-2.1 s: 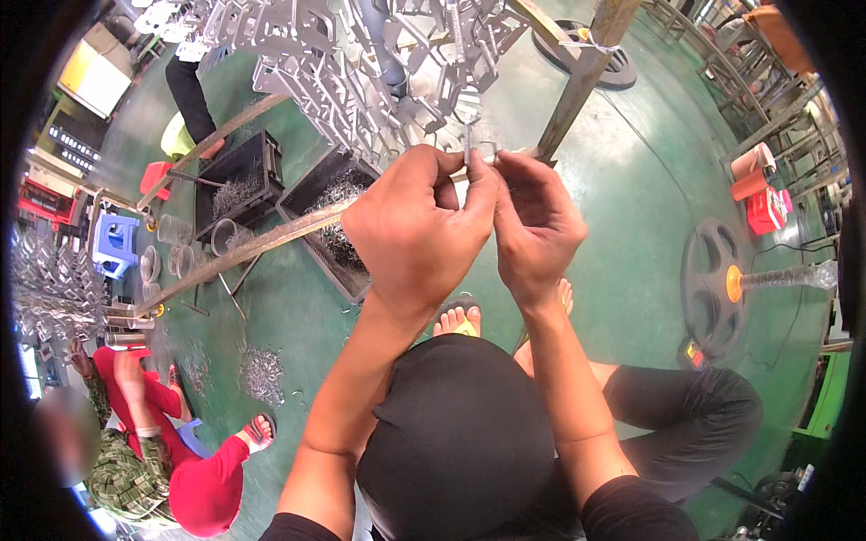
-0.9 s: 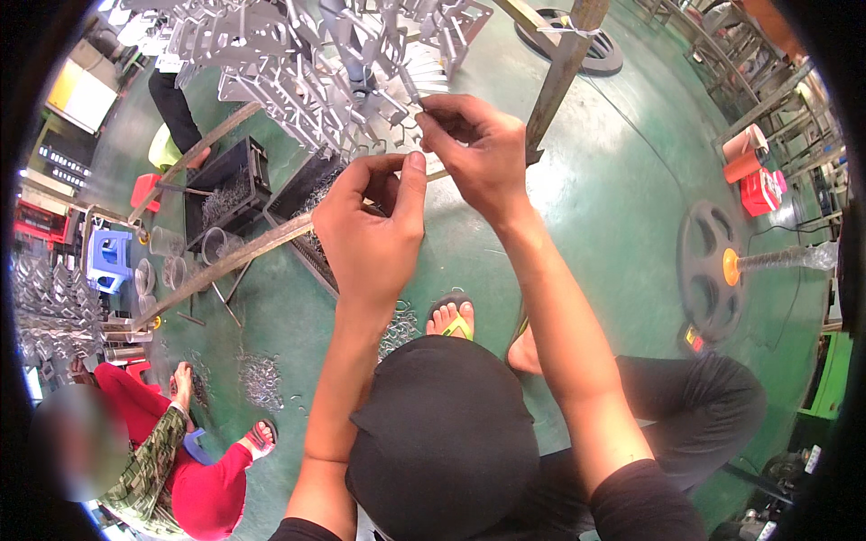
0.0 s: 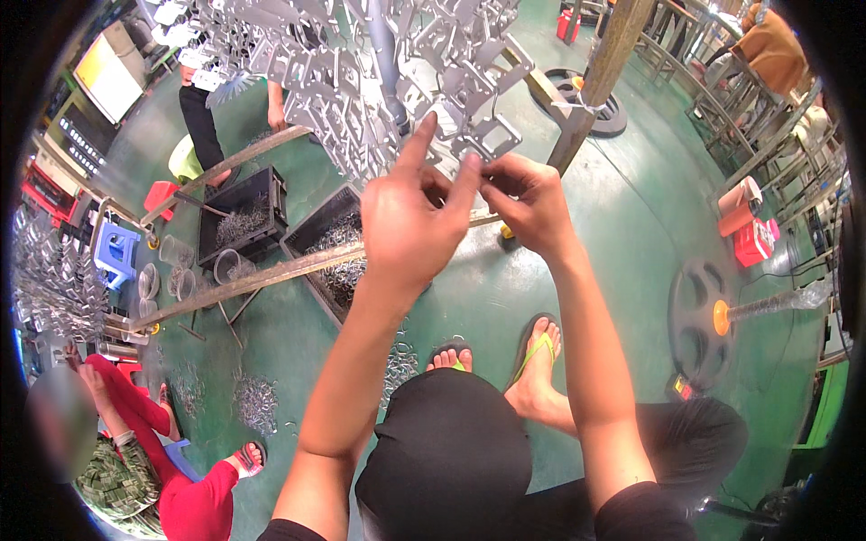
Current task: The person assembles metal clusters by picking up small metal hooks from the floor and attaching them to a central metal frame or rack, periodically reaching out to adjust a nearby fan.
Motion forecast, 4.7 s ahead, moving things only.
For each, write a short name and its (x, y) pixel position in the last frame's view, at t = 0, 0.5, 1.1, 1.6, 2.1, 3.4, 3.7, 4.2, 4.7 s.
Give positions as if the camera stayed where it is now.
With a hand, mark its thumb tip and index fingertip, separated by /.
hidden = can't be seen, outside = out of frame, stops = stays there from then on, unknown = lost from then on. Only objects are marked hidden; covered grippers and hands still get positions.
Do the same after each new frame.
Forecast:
chain of silver brackets: (484, 115) (474, 107) (466, 90) (484, 126) (485, 167) (434, 166) (435, 175) (475, 180) (477, 166)
left hand: (475, 163)/(436, 130) (462, 187)/(444, 171) (442, 160)/(427, 155) (481, 203)/(450, 181) (568, 263)/(531, 233) (446, 240)/(436, 184) (457, 255)/(447, 195) (478, 248)/(460, 222) (478, 222)/(463, 219)
right hand: (480, 184)/(480, 178) (448, 160)/(447, 150) (450, 144)/(450, 135) (484, 188)/(481, 176) (518, 275)/(519, 261) (482, 260)/(489, 242) (478, 266)/(485, 247) (492, 221)/(493, 202) (464, 259)/(464, 246)

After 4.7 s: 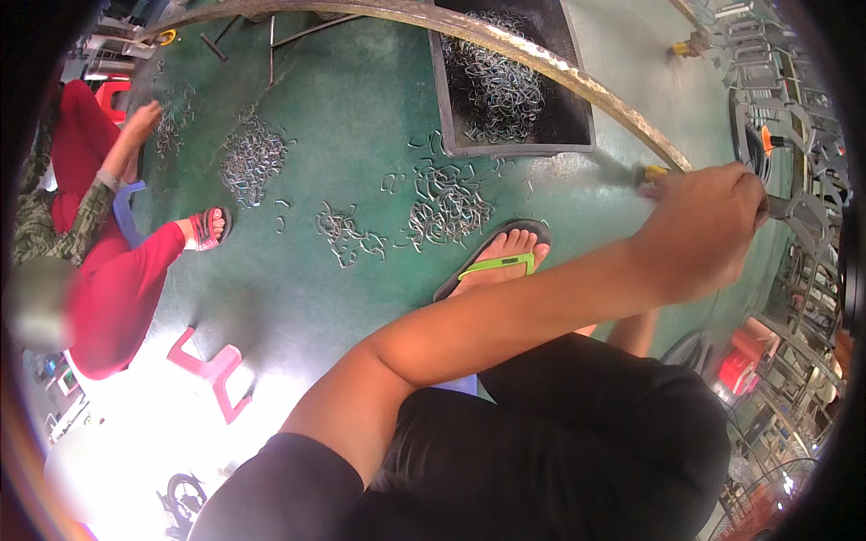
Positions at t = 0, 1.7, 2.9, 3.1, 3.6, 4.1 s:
chain of silver brackets: (805, 210) (807, 255) (778, 162) (792, 150) (795, 156) (791, 133)
small metal hook: hidden (749, 262) (737, 195) (753, 186) (754, 184) (750, 144)
left hand: (750, 221)/(749, 207) (733, 263)/(744, 257) (707, 217)/(716, 213) (713, 213)/(716, 207) (708, 199)/(703, 183) (693, 101)/(695, 113)
right hand: (643, 182)/(647, 169) (670, 228)/(669, 212) (734, 218)/(736, 199) (749, 216)/(747, 201) (750, 201)/(747, 189) (748, 158)/(746, 147)

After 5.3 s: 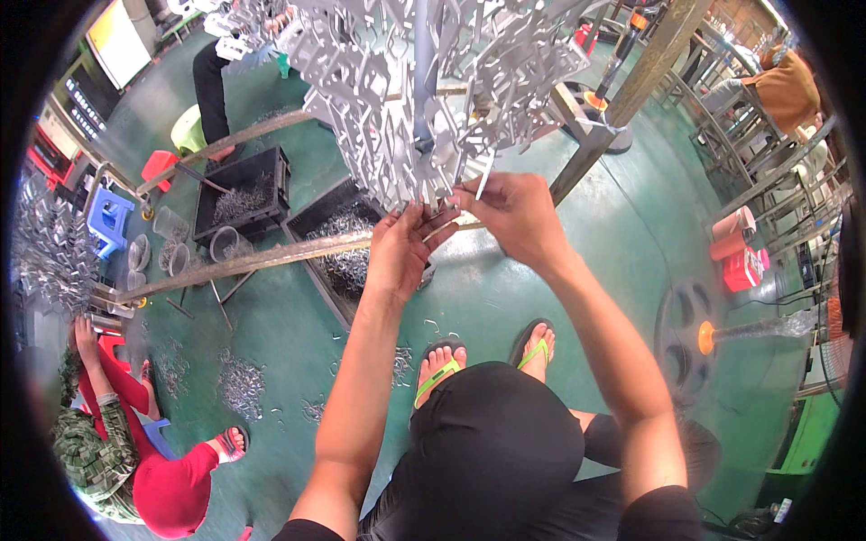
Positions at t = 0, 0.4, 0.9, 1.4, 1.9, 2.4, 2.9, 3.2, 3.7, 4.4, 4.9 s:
hanging rack of silver metal brackets: (426, 88) (426, 88) (426, 88) (426, 88) (426, 88) (426, 88) (426, 88) (426, 88) (426, 88) (426, 88) outside
left hand: (417, 199)/(432, 201) (416, 206)/(431, 208) (418, 206)/(431, 209) (417, 209)/(426, 210) (421, 202)/(431, 215) (413, 202)/(425, 214) (404, 203)/(417, 218) (408, 203)/(423, 218) (408, 203)/(427, 211) (401, 211)/(421, 218) (455, 147)/(435, 136)
right hand: (460, 196)/(470, 196) (470, 244)/(480, 236) (459, 190)/(480, 169) (468, 197)/(469, 178) (464, 200)/(480, 176) (471, 189)/(469, 170) (446, 201)/(459, 174) (454, 210)/(467, 179) (476, 179)/(480, 157) (459, 170)/(471, 146) (474, 121)/(484, 83)

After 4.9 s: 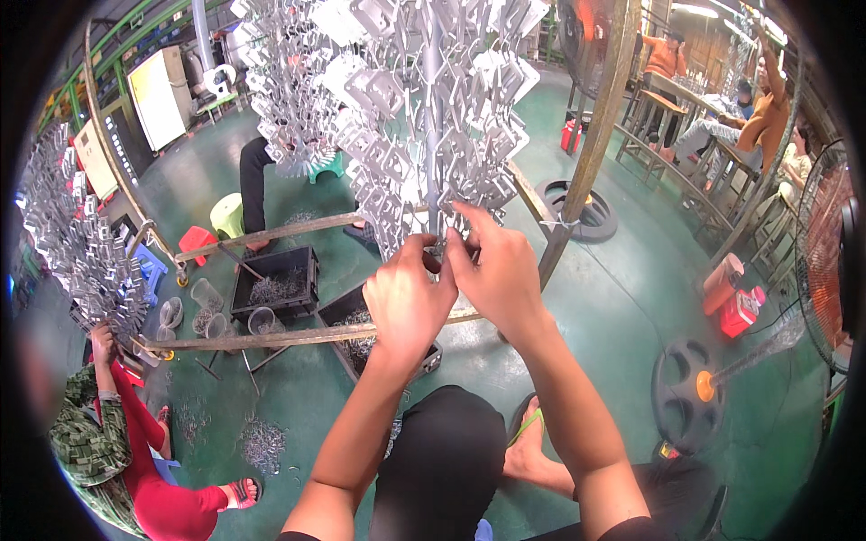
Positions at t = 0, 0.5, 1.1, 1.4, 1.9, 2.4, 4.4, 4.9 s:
hanging rack of silver metal brackets: (433, 119) (427, 100) (411, 149) (414, 156) (418, 161) (431, 194) (442, 235) (442, 235)
chain of silver brackets: hidden hidden hidden hidden hidden (478, 213) (500, 229) (509, 244)
left hand: (444, 253)/(431, 246) (453, 233)/(440, 243) (429, 233)/(411, 239) (421, 231)/(401, 238) (428, 224)/(405, 235) (443, 241)/(423, 247) (518, 281)/(505, 269) (548, 287)/(530, 281)
right hand: (452, 236)/(460, 210) (467, 219)/(475, 205) (467, 247)/(465, 209) (444, 272)/(444, 250) (421, 268)/(439, 243) (459, 260)/(466, 246) (493, 307)/(506, 290) (427, 412)/(428, 404)

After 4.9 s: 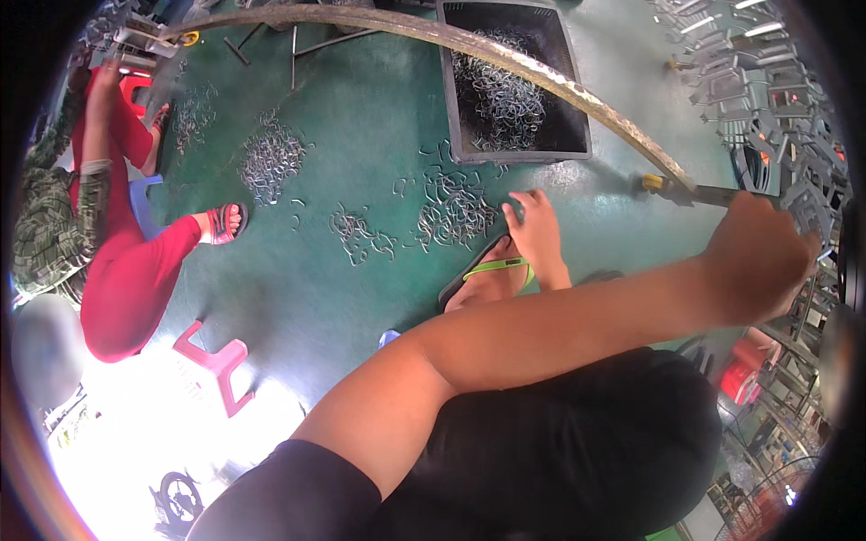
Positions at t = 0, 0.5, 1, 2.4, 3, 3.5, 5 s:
chain of silver brackets: (809, 210) (801, 195) (815, 223) (813, 202) (824, 238) (819, 199) (779, 167)
small metal hook: hidden hidden hidden (479, 192) (567, 202) (785, 227) hidden
left hand: (792, 290)/(790, 264) (781, 286)/(788, 264) (787, 294)/(787, 269) (787, 292)/(791, 272) (797, 291)/(801, 269) (780, 235)/(788, 212) (761, 193)/(760, 184)
right hand: (516, 204)/(521, 194) (482, 179)/(487, 177) (463, 193)/(479, 187) (474, 196)/(486, 192) (572, 200)/(574, 191) (774, 248)/(787, 245) (760, 209)/(764, 200)

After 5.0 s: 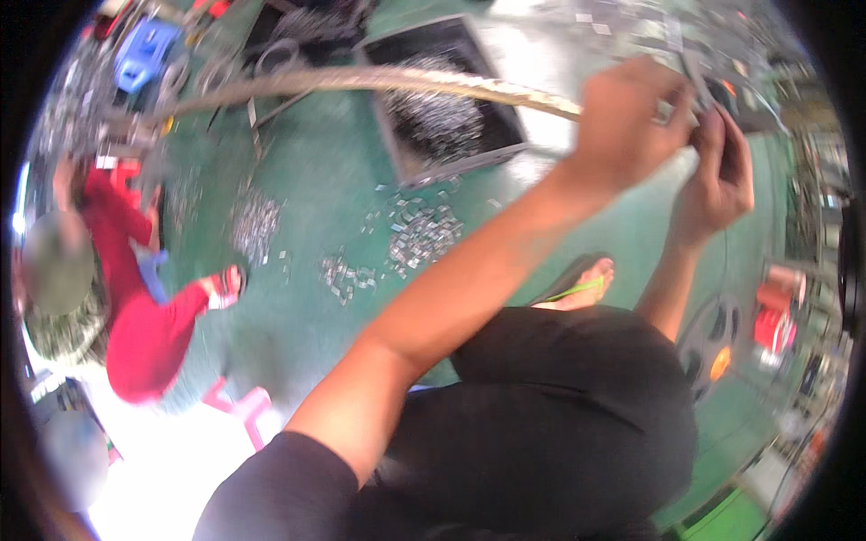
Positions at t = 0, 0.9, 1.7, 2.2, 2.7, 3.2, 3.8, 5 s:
chain of silver brackets: (697, 68) (708, 71) (751, 110) (731, 89) (692, 59) (688, 59) (693, 43) (690, 19)
small metal hook: hidden hidden hidden (699, 128) (674, 117) (675, 112) (675, 85) (654, 48)
small metal hook: hidden hidden hidden hidden (693, 152) (679, 118) (657, 91) (635, 54)
left hand: (689, 105)/(684, 97) (722, 144)/(709, 135) (711, 154)/(709, 148) (680, 132)/(677, 130) (662, 127)/(656, 122) (663, 128)/(663, 121) (650, 110)/(653, 112) (611, 61)/(618, 60)
right hand: (705, 126)/(707, 116) (454, 205)/(467, 202) (422, 213)/(431, 210) (530, 207)/(536, 198) (705, 165)/(695, 148) (697, 136)/(680, 118) (678, 103)/(652, 91) (662, 56)/(668, 57)

